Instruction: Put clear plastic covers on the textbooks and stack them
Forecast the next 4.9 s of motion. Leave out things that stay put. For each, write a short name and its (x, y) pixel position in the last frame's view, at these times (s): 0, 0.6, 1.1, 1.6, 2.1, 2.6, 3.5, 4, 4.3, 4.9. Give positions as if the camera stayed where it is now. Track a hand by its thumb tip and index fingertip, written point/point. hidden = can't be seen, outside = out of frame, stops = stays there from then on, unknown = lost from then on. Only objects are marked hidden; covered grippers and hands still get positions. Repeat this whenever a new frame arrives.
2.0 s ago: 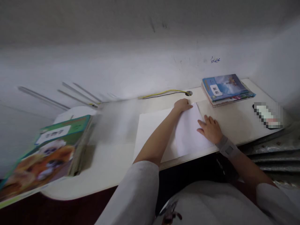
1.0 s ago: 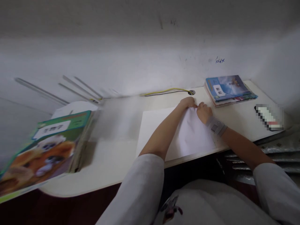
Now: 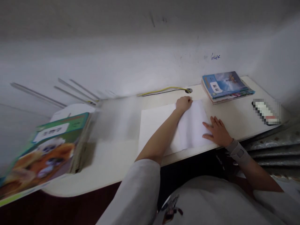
blue math textbook with cityscape cover: (179, 128) (179, 128) (179, 129) (174, 133) (178, 132) (179, 130) (179, 129) (181, 129) (181, 128) (183, 128)
left hand: (191, 101)/(191, 101) (139, 142)/(139, 133) (137, 151)/(140, 141) (130, 156)/(133, 146) (131, 156)/(132, 147) (135, 148)/(137, 138) (146, 140)/(136, 129) (144, 140)/(136, 129) (146, 139)/(136, 129) (146, 139)/(140, 128)
right hand: (203, 136)/(204, 123) (201, 133)/(196, 122) (203, 134)/(199, 123) (194, 139)/(190, 126) (199, 138)/(194, 124) (197, 133)/(193, 119) (197, 134)/(193, 116) (195, 136)/(191, 118) (196, 140)/(191, 120) (200, 136)/(194, 119)

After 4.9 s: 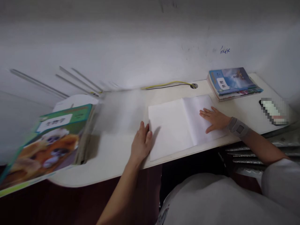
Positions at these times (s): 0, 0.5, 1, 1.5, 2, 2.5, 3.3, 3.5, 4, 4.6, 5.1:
blue math textbook with cityscape cover: (188, 123) (189, 124) (187, 125) (188, 125) (198, 124) (205, 121) (205, 122) (205, 122) (205, 117) (206, 117) (203, 122)
right hand: (205, 133)/(199, 114) (196, 126)/(193, 111) (189, 139)/(186, 124) (186, 147)/(184, 129) (212, 106)/(196, 103) (220, 115)/(219, 110) (221, 117)/(220, 107) (219, 119)/(213, 107) (264, 119)/(266, 115) (249, 117)/(248, 110) (195, 131)/(191, 115)

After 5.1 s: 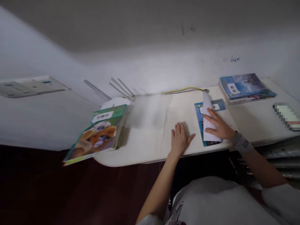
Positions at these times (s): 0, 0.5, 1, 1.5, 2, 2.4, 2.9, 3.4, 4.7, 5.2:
blue math textbook with cityscape cover: (213, 122) (209, 122) (205, 123) (207, 124) (207, 124) (207, 124) (206, 124) (206, 125) (203, 125) (204, 125)
left hand: (194, 134)/(183, 122) (178, 133)/(176, 122) (179, 135)/(178, 123) (179, 136)/(181, 126) (179, 134)/(182, 127) (181, 134)/(185, 128) (179, 134)/(180, 125) (181, 134)/(183, 126) (191, 150)/(197, 141) (193, 151)/(201, 141)
right hand: (205, 130)/(202, 116) (188, 132)/(184, 122) (186, 116)/(184, 107) (190, 109)/(188, 100) (190, 110)/(189, 105) (186, 115)/(184, 113) (184, 116)/(179, 113) (184, 116)/(179, 113) (191, 116)/(189, 105) (194, 115)/(190, 106)

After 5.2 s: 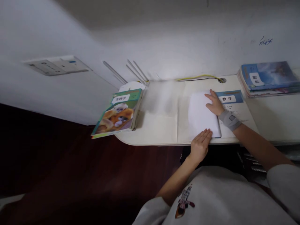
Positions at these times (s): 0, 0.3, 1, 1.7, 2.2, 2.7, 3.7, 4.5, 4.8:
left hand: (205, 140)/(214, 132) (205, 134)/(211, 123) (209, 111)/(203, 101) (215, 121)/(208, 106) (207, 134)/(211, 124) (205, 134)/(208, 125) (207, 134)/(212, 125) (206, 136)/(209, 127) (204, 137)/(207, 128)

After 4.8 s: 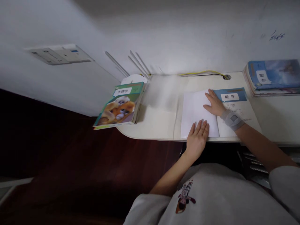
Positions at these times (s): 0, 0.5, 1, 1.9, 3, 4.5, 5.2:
blue math textbook with cityscape cover: (217, 114) (217, 114) (216, 114) (224, 116) (233, 115) (231, 119) (233, 115)
clear plastic book cover: (213, 116) (213, 116) (213, 116) (214, 129) (232, 112) (231, 117) (233, 113)
thin adhesive backing strip: hidden hidden hidden hidden hidden (228, 101) (245, 97)
left hand: (205, 134)/(209, 125) (200, 135)/(197, 121) (173, 119)/(175, 122) unknown
right hand: (205, 106)/(204, 94) (201, 106)/(204, 95) (204, 142)/(208, 121) (247, 131)/(239, 123) (261, 112)/(260, 113) (221, 98)/(225, 102) (253, 97)/(260, 99)

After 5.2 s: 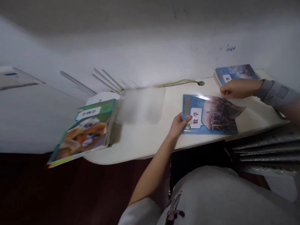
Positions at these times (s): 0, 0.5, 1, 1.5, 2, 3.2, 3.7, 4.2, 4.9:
blue math textbook with cityscape cover: (210, 116) (207, 116) (206, 117) (204, 114) (207, 113) (201, 118) (197, 114) stops
clear plastic book cover: (210, 114) (207, 114) (207, 115) (204, 113) (207, 111) (201, 116) (197, 113) (199, 115) (198, 116)
thin adhesive backing strip: (216, 98) (219, 99) (212, 96) (227, 100) hidden hidden hidden hidden hidden
left hand: (191, 117)/(189, 118) (192, 116)/(188, 113) (189, 105)/(175, 91) (239, 128)/(238, 127) (240, 135)/(242, 134) (177, 102)/(177, 102) (186, 106)/(180, 97) (195, 115)/(186, 109) (195, 111)/(192, 103)
right hand: (221, 97)/(227, 98) (233, 106)/(229, 105) (236, 112)/(242, 111) (232, 104)/(239, 107) (243, 78)/(240, 81) (219, 97)/(218, 96) (213, 95)/(211, 93) (212, 96)/(211, 94) (190, 108)/(190, 103)

